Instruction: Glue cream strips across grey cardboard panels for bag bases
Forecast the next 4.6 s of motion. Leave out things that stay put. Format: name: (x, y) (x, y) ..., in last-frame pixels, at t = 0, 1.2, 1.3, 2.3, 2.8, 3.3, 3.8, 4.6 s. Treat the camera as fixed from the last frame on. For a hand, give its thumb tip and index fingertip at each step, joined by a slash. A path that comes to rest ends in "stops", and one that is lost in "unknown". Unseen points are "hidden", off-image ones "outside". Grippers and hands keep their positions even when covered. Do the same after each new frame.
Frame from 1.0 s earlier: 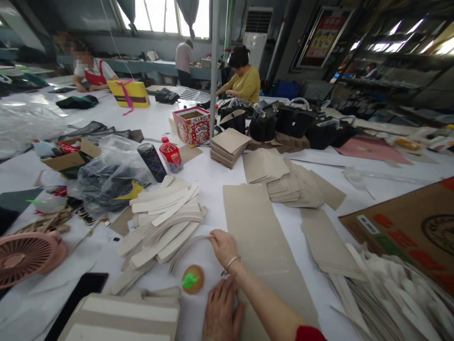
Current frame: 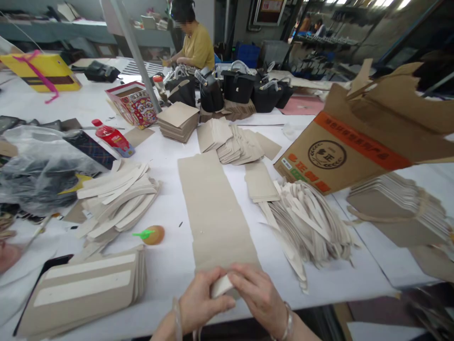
bunch of cream strips: (222, 285) (240, 300) (238, 300) (200, 294) (200, 294) (203, 292) (203, 293) (203, 302)
left hand: (232, 302)/(231, 281) (241, 308)/(239, 308) (240, 314)/(235, 311) (205, 299)/(201, 312) (205, 297)/(202, 309) (207, 295)/(204, 307) (207, 296)/(204, 308) (207, 307)/(205, 310)
right hand: (239, 287)/(227, 278) (256, 290)/(247, 303) (253, 292)/(247, 305) (257, 267)/(260, 276) (257, 265)/(258, 272) (257, 264)/(259, 271) (258, 265)/(259, 272) (261, 272)/(263, 279)

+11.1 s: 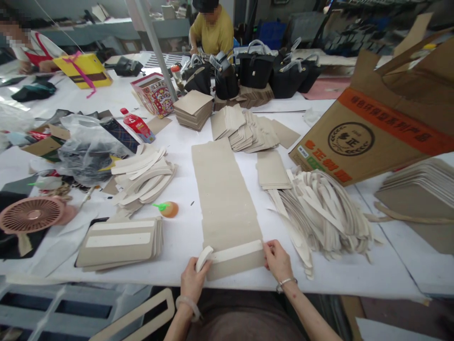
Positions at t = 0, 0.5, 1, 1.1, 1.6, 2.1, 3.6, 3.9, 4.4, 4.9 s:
bunch of cream strips: (204, 258) (218, 262) (215, 272) (208, 274) (206, 235) (207, 230) stops
cream strip: hidden hidden (232, 267) (231, 266) (232, 232) (233, 227) stops
left hand: (210, 261)/(205, 268) (221, 266)/(222, 271) (221, 276)/(219, 281) (215, 276)/(211, 283) (212, 237)/(208, 247) (211, 232)/(208, 241) (206, 234)/(206, 238) stops
right hand: (264, 243)/(266, 249) (230, 253)/(227, 262) (236, 258)/(239, 268) (244, 253)/(249, 262) (255, 225)/(258, 229) stops

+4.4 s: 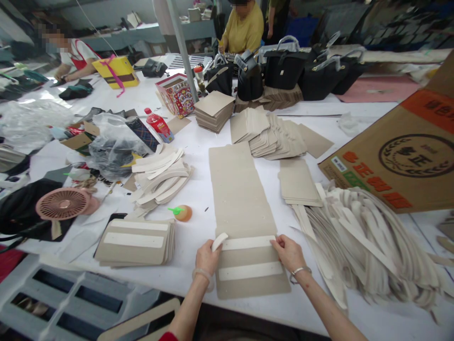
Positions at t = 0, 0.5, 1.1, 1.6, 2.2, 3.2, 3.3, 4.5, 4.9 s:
bunch of cream strips: (219, 242) (219, 240) (220, 240) (219, 241) (219, 241) (219, 240) (220, 240) (213, 248) (201, 258)
left hand: (219, 245)/(218, 249) (219, 244)/(217, 248) (220, 245)/(217, 249) (219, 245)/(216, 248) (219, 245)/(216, 249) (219, 244)/(216, 245) (219, 244)/(217, 246) (218, 253)/(218, 259) (207, 262)/(199, 266)
right hand: (273, 240)/(277, 248) (273, 240)/(276, 248) (273, 240)/(276, 247) (274, 241)/(276, 247) (273, 240)/(277, 248) (275, 240)/(273, 242) (273, 240)/(273, 241) (230, 244)/(233, 253) (247, 249)/(253, 248)

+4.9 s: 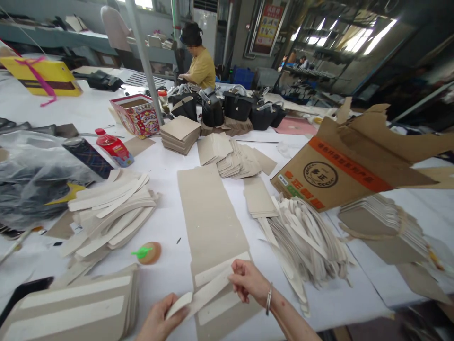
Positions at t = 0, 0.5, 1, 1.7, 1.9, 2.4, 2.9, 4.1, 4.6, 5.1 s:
bunch of cream strips: (179, 305) (193, 252) (196, 247) (196, 247) (196, 247) (195, 248) (194, 248) (201, 248) (200, 245) (208, 251)
cream strip: (211, 289) (223, 243) (226, 236) (225, 237) (225, 237) (224, 237) (222, 237) (225, 237) (223, 238) (229, 224)
left hand: (188, 308)/(177, 318) (202, 254)/(196, 267) (203, 248)/(198, 260) (201, 248)/(198, 258) (201, 248)/(198, 258) (197, 250)/(196, 257) (196, 250)/(194, 256) (199, 254)/(198, 250) (202, 247)/(198, 250) (213, 251)/(210, 256)
right hand: (229, 275)/(234, 273) (242, 238)/(246, 242) (242, 232)/(244, 237) (242, 232)/(244, 237) (242, 232)/(243, 237) (241, 232)/(243, 238) (240, 232)/(243, 237) (242, 233)/(242, 232) (238, 234)/(241, 234) (218, 236)/(219, 246)

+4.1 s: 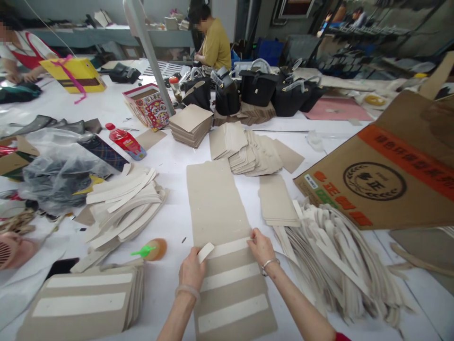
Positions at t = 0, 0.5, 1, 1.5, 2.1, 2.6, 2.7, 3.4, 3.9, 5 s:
bunch of cream strips: (205, 252) (204, 249) (208, 263) (209, 262) (195, 238) (197, 226) stops
cream strip: hidden hidden hidden (220, 261) (222, 234) (221, 225) stops
left hand: (202, 258)/(202, 254) (205, 252)/(202, 253) (213, 264)/(210, 268) (217, 266)/(213, 271) (200, 239)/(195, 249) (201, 229)/(198, 239) stops
right hand: (251, 241)/(252, 240) (248, 242)/(250, 242) (219, 248)/(221, 258) (222, 253)/(226, 260) (243, 225)/(246, 228) (244, 217)/(246, 220) stops

